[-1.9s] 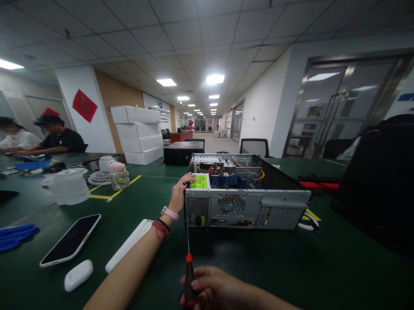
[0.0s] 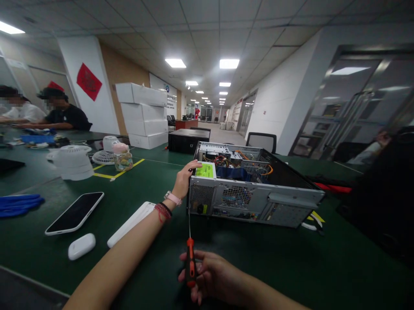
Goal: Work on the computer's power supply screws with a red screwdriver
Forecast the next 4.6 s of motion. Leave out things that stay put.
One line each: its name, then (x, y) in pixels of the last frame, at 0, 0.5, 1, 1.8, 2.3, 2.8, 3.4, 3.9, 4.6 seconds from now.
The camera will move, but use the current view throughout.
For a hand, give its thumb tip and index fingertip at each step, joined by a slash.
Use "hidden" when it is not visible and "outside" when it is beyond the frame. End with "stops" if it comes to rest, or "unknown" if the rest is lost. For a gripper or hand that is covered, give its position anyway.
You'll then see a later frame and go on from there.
right hand: (201, 274)/(182, 259) (202, 275)/(182, 259) (197, 268)/(183, 264) (199, 266)/(181, 262) (193, 267)/(182, 263) (187, 265)/(186, 263) (185, 263)/(187, 258) (190, 265)/(190, 257) (195, 270)/(185, 262)

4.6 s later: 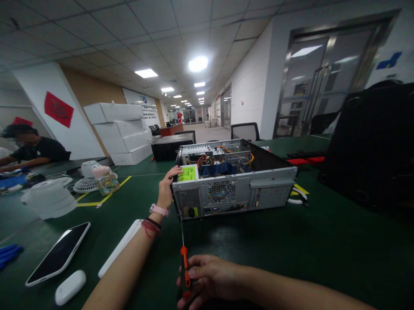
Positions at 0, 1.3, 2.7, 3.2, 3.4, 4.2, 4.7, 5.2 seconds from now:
right hand: (190, 276)/(183, 270) (192, 275)/(183, 270) (183, 275)/(187, 265) (188, 268)/(181, 267) (188, 267)/(182, 266) (187, 271)/(181, 265) (187, 273)/(186, 266) (188, 278)/(185, 268)

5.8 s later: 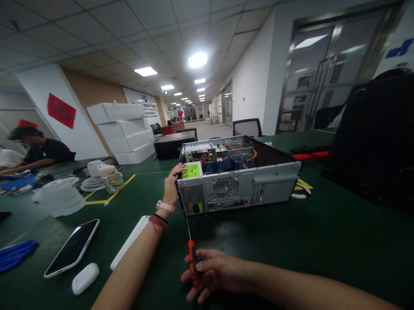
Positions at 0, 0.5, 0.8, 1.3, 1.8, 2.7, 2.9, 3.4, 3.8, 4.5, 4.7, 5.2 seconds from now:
red and black screwdriver: (192, 251) (197, 254) (205, 254) (205, 250) (205, 251) (206, 251) (212, 248) (221, 245) stops
right hand: (198, 269)/(189, 261) (199, 278)/(193, 267) (204, 273)/(200, 265) (205, 269)/(201, 261) (204, 270)/(201, 263) (204, 269)/(202, 262) (208, 267)/(208, 259) (221, 260)/(219, 254) (233, 261)/(213, 254) (225, 259)/(215, 250) (222, 257)/(217, 255) (222, 254)/(219, 254)

